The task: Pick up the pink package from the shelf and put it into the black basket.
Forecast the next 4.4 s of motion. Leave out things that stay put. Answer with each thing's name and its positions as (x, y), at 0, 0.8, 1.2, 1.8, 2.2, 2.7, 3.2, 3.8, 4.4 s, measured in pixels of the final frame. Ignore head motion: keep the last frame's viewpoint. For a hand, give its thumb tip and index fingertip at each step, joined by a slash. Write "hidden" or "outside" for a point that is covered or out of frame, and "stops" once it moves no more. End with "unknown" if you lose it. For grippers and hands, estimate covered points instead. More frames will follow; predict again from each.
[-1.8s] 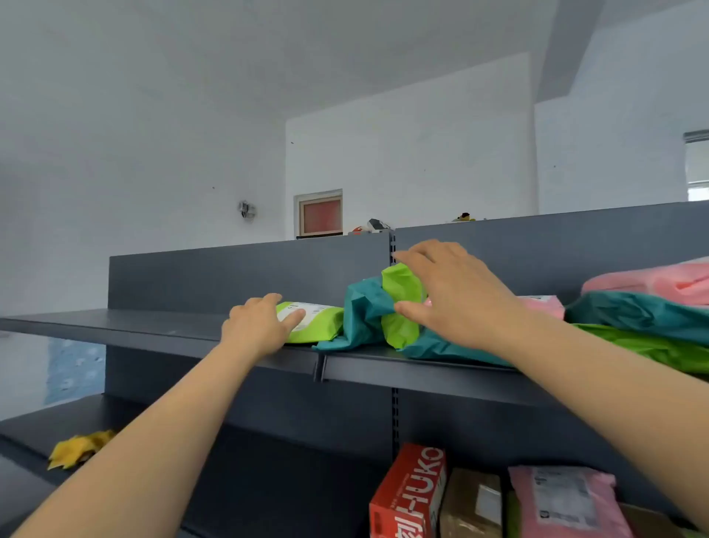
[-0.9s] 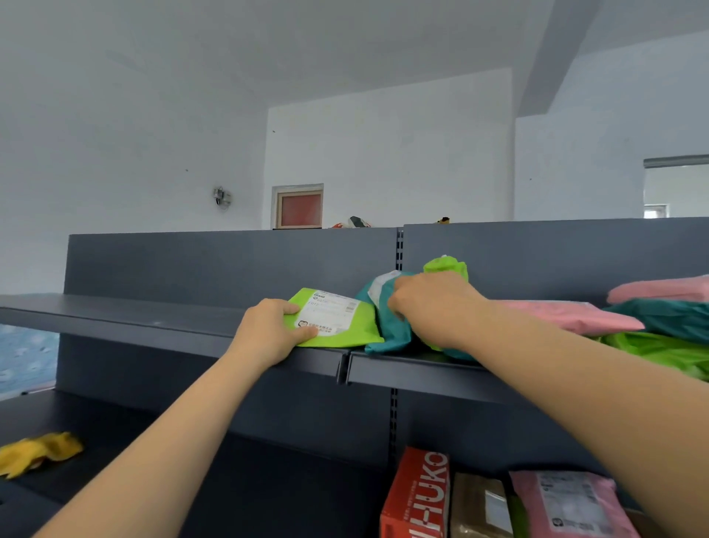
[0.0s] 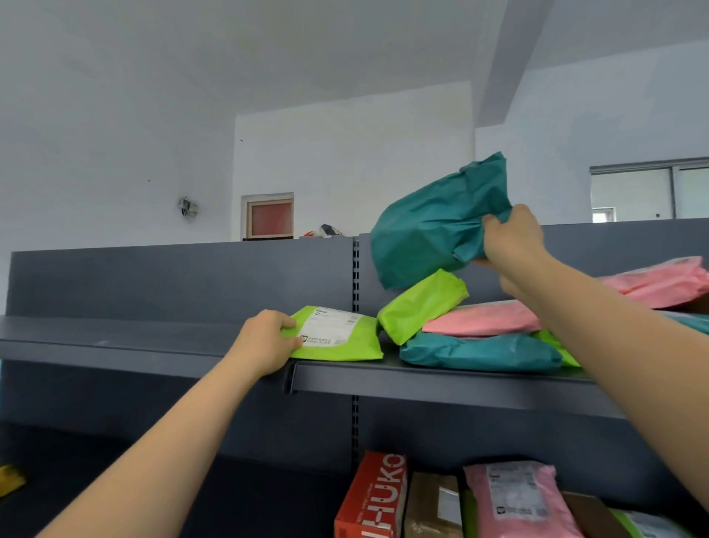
flat lime green mailer: (332, 334) (359, 339) stops
crumpled teal mailer: (440, 225) (337, 262) (339, 280) (336, 297) (349, 294) (309, 294) stops
lime green mailer with large label: (422, 305) (422, 305) (422, 305) (408, 313) (429, 242) (441, 208) (444, 183) (493, 221) (434, 231)
left hand: (300, 335)/(290, 316) (348, 302)/(300, 270) (327, 292)/(310, 256) (319, 305)/(315, 285) (337, 299)/(319, 273) (349, 242)/(340, 232) (398, 206)/(402, 215) (438, 209)/(410, 195) (420, 241)/(385, 221)
right hand: (490, 214)/(490, 214) (387, 321)/(359, 321) (386, 302)/(367, 263) (438, 294)/(431, 283) (461, 263)/(465, 253) (472, 238)/(454, 231) (476, 226)/(451, 211) (498, 236)/(490, 211) (483, 289)/(482, 254)

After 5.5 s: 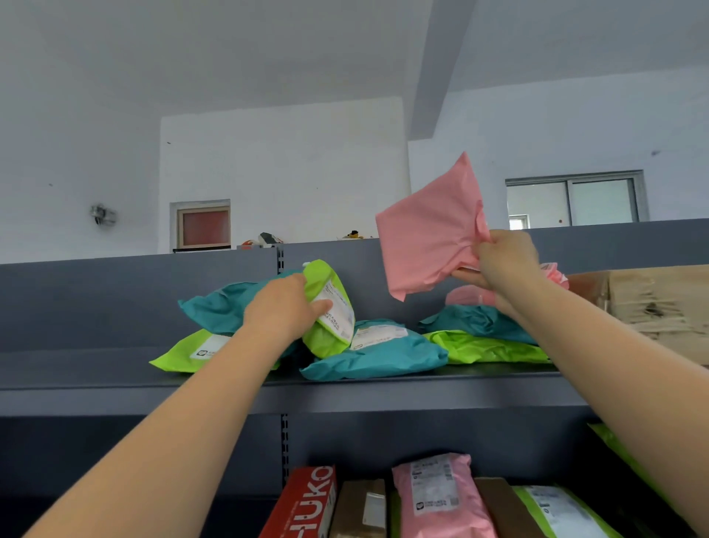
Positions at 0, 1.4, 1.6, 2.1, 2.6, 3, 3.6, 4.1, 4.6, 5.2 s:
lime green mailer with large label: (328, 310) (285, 312) stops
thin pink mailer: (432, 231) (307, 251) (309, 257) (299, 268) (282, 272) (273, 279) (327, 288) (376, 310) (435, 328) (435, 328)
teal mailer: (377, 354) (373, 348) (369, 351) (370, 353) (377, 323) (378, 323) (390, 355) stops
pink package with red-bordered sticker: (487, 293) (487, 293) (487, 293) (487, 293) (487, 293) (487, 293) (487, 293) (487, 293) (503, 299) outside
left hand: (329, 296)/(303, 287) (299, 279)/(284, 255) (296, 287)/(286, 256) (286, 294)/(275, 265) (278, 302)/(262, 274) (282, 308)/(228, 254) (341, 265)/(306, 257) (382, 306)/(366, 271) (395, 303)/(384, 311) (541, 271)/(510, 300)
right hand: (480, 257)/(460, 245) (415, 326)/(400, 332) (379, 309)/(390, 318) (379, 338)/(402, 332) (401, 305)/(413, 308) (402, 301)/(417, 309) (334, 321)/(331, 258) (396, 305)/(357, 294) (510, 318)/(498, 285) (575, 314)/(584, 303)

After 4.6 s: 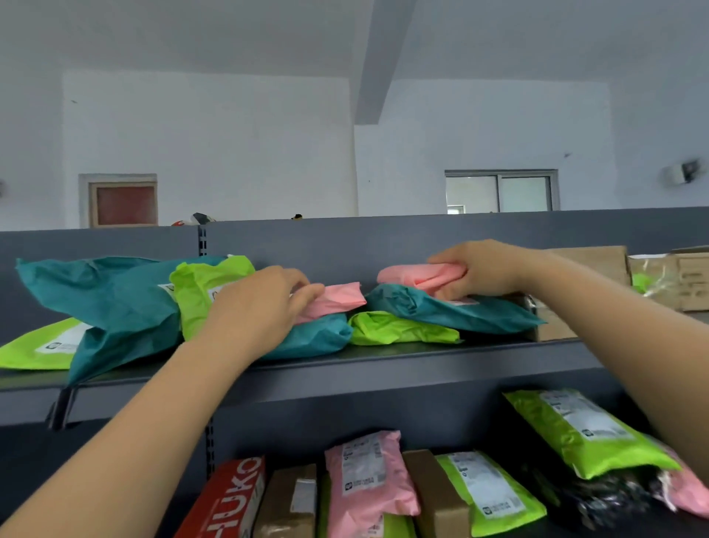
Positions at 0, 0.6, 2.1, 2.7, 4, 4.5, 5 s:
pink package with red-bordered sticker: (423, 277) (489, 250) (309, 248) (319, 272) (264, 262) (264, 260) (257, 286)
teal mailer with large label: (454, 311) (454, 311) (457, 278) (448, 315) (451, 227) (493, 331) (493, 331)
wrinkled lime green mailer: (401, 329) (401, 329) (401, 329) (401, 329) (401, 329) (369, 324) (402, 299)
left hand: (320, 284)/(309, 293) (460, 249)/(432, 279) (281, 273)/(235, 234) (365, 293)/(301, 261) (294, 292)/(249, 249) (292, 289)/(252, 247) (284, 316)/(247, 272)
right hand: (434, 298)/(425, 266) (491, 293)/(499, 281) (498, 277)/(510, 291) (452, 367)/(431, 364) (463, 213)/(456, 174) (379, 335)/(368, 301) (412, 276)/(415, 285)

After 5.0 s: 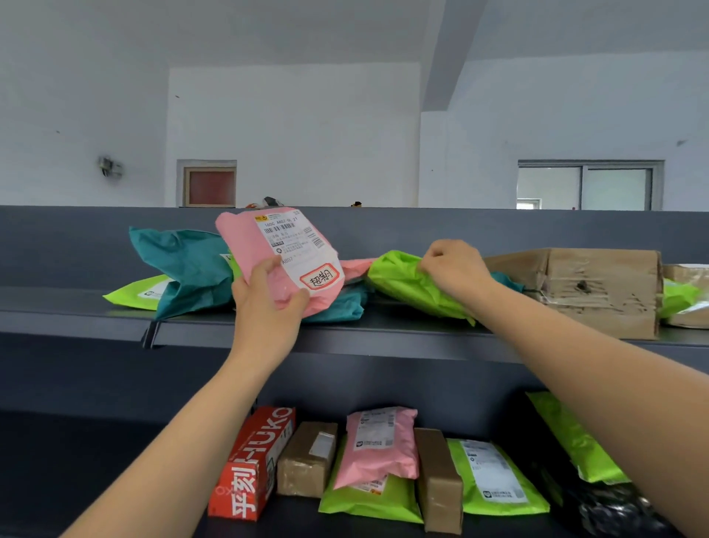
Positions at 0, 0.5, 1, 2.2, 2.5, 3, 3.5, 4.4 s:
pink package with red-bordered sticker: (281, 258) (322, 254) (331, 210) (380, 262) (548, 333) hidden hidden hidden
wrinkled lime green mailer: (415, 284) (455, 189) (366, 278) (409, 278) (418, 278) stops
left hand: (304, 285)/(279, 248) (322, 243)/(322, 239) (362, 279)/(358, 254) (356, 304)/(367, 259) (511, 388)/(525, 326) unknown
right hand: (424, 264)/(423, 271) (505, 179)/(498, 193) (402, 300)/(417, 247) (416, 222)/(438, 198) (590, 313)/(611, 258) unknown

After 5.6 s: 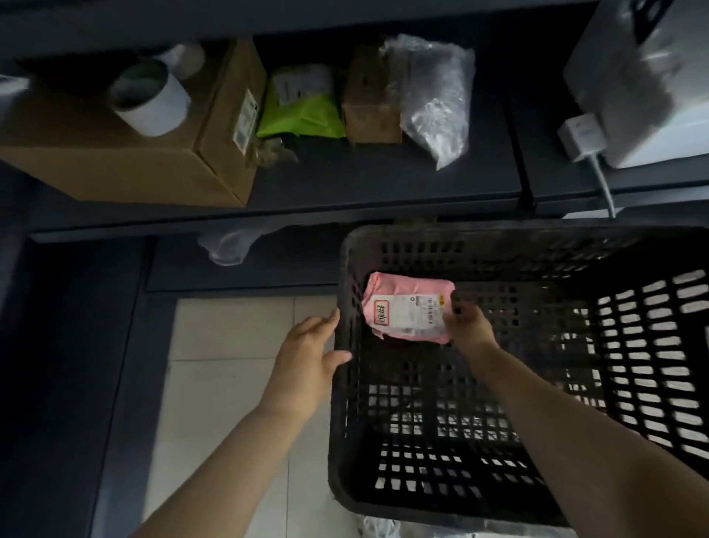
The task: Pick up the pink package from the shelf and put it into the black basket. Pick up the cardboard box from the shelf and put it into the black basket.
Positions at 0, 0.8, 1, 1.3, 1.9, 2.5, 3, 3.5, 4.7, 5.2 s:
pink package with red-bordered sticker: (409, 307) (382, 379) (382, 379) hidden hidden hidden hidden hidden hidden hidden
left hand: (347, 348)/(337, 302) outside unknown
right hand: (442, 316)/(452, 309) (299, 274)/(288, 198) unknown

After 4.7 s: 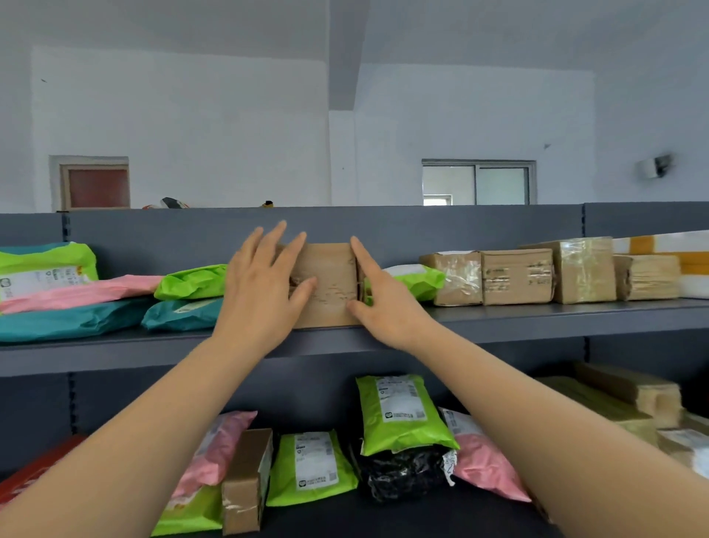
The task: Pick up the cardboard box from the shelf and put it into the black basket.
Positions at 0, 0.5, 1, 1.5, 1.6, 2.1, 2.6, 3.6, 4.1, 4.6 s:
large taped cardboard box: (321, 285) (324, 284) (318, 284) (291, 286) stops
small lime green mailer: (412, 283) (396, 287) (417, 251) (416, 208) (411, 216) (419, 278) stops
small taped cardboard box: (455, 277) (455, 277) (455, 277) (455, 277) (455, 277) (455, 277) (457, 268) (464, 237) (461, 271) (457, 280)
left hand: (314, 273)/(297, 231) (345, 264)/(320, 249) (338, 262)/(318, 244) (412, 223)/(378, 203) (402, 233)/(376, 208) (381, 250)/(345, 250) (409, 281)/(379, 274) (472, 263)/(450, 232) (462, 263)/(451, 237) (462, 250)/(446, 239)
right hand: (348, 297)/(354, 232) (425, 291)/(404, 251) (454, 281)/(450, 269) (444, 249)/(444, 240) (444, 263)/(439, 252) (438, 256)/(446, 236) (448, 275)/(455, 247) (477, 278)/(479, 230) (478, 258)/(474, 236) (479, 247)/(476, 234)

